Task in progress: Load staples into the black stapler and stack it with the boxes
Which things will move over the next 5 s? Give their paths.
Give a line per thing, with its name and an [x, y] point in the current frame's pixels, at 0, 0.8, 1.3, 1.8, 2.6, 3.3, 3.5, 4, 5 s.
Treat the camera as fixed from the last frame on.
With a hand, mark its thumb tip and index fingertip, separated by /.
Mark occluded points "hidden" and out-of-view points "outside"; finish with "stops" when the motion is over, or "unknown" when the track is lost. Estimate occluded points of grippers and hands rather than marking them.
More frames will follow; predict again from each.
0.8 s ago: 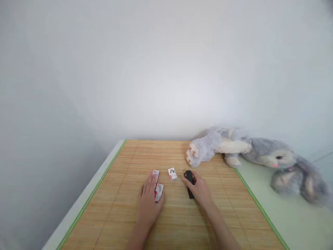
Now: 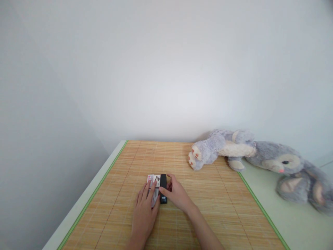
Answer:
black stapler: [163, 188] [143, 191] stops
red and grey staple box: [156, 197] [136, 196] stops
red and white staple box: [150, 180] [134, 178] stops
small white illustrated box: [157, 181] [140, 179] stops
left hand: [157, 197]/[156, 182] [136, 192]/[138, 179] [136, 189]/[138, 178] [174, 208]/[175, 191] [177, 204]/[176, 187] stops
right hand: [162, 189]/[165, 178] [144, 209]/[144, 193] [143, 207]/[145, 189] [184, 205]/[187, 187] stops

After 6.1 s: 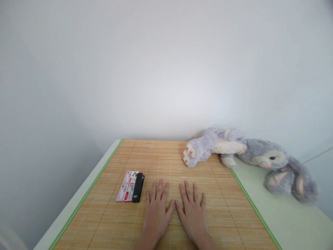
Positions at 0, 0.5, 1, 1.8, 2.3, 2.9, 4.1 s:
black stapler: [138, 187] [138, 187] [138, 188] [168, 183] [167, 183] [175, 184] [178, 185]
red and grey staple box: [129, 192] [129, 192] [129, 192] [129, 192] [129, 192] [129, 192] [177, 211]
left hand: [170, 201]/[169, 184] [170, 201]/[169, 184] [173, 213]/[177, 195] [170, 209]/[168, 190] [169, 205]/[167, 189] [169, 205]/[168, 187] [170, 221]/[173, 202]

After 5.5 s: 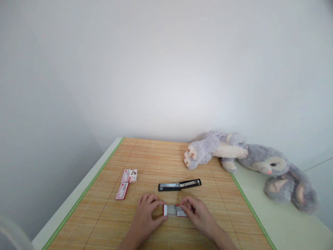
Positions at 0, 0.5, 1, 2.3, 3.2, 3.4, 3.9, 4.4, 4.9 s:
black stapler: [178, 185] [178, 185] [178, 185] [184, 198] [186, 199] [185, 199] [176, 198] [181, 191] [185, 197]
red and grey staple box: [176, 210] [179, 210] [179, 212] [179, 213] [179, 213] [179, 213] [179, 213] [181, 211] [169, 205]
left hand: [166, 218]/[166, 206] [166, 219]/[168, 206] [175, 223]/[177, 209] [170, 206]/[172, 196] [170, 205]/[172, 196] [172, 205]/[173, 196] [174, 205]/[174, 196] [173, 228]/[187, 220] [170, 217]/[175, 192]
right hand: [182, 205]/[182, 208] [189, 215]/[187, 205] [184, 221]/[180, 211] [178, 202]/[174, 197] [206, 202]/[201, 194] [198, 199]/[197, 197] [181, 203]/[180, 201] [182, 197]/[182, 188] [184, 195]/[185, 193]

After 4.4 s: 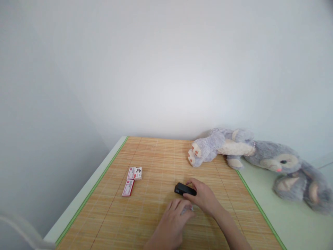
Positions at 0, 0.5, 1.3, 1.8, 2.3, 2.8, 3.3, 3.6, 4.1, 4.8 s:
black stapler: [185, 190] [190, 195] [186, 196] stops
red and grey staple box: [186, 209] [174, 203] [176, 199] [176, 199] hidden hidden hidden hidden hidden hidden
red and white staple box: [128, 187] [128, 187] [128, 186] [162, 194] [177, 201] [177, 203] [177, 203] hidden hidden hidden
red and white staple box: [131, 173] [131, 173] [131, 173] [131, 173] [131, 173] [131, 173] [129, 175] [177, 203] stops
small white illustrated box: [138, 173] [138, 173] [138, 173] [138, 173] [138, 173] [138, 173] [138, 173] [138, 173] [138, 173] [176, 185]
left hand: [178, 226]/[193, 218] [175, 214]/[180, 190] [147, 190]/[144, 179] [164, 196]/[160, 186] [181, 217]/[181, 191] [152, 186]/[153, 172] [134, 182]/[131, 170] [171, 213]/[178, 193] [160, 188]/[158, 175] [176, 182]/[175, 180]
right hand: [187, 195]/[187, 186] [188, 193]/[190, 192] [188, 196]/[187, 190] [187, 197]/[186, 190] [187, 196]/[185, 190] [187, 197]/[186, 190] [187, 197]/[186, 190] [187, 198]/[186, 190] [185, 210]/[192, 189] [180, 214]/[184, 185]

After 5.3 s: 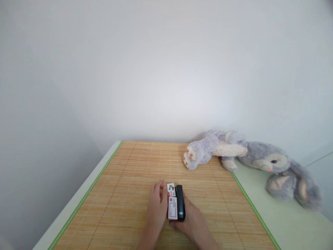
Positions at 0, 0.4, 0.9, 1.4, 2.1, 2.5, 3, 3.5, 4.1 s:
black stapler: [181, 202] [180, 202] [210, 197] [225, 195] [224, 194] stops
red and white staple box: [173, 208] [171, 204] [203, 197] [219, 200] stops
small white illustrated box: [171, 190] [172, 190] [199, 186] [212, 185] [212, 185] stops
left hand: [166, 187]/[165, 183] [173, 201]/[169, 189] [203, 197]/[195, 183] [209, 198]/[206, 181] [214, 206]/[212, 185] [169, 198]/[167, 183] [170, 201]/[164, 183] [173, 201]/[168, 183] unknown
right hand: [176, 223]/[179, 188] [179, 217]/[179, 191] [210, 212]/[204, 195] [225, 212]/[220, 196] [223, 211]/[218, 193] [213, 209]/[213, 195] [178, 203]/[183, 187] [179, 202]/[183, 186] unknown

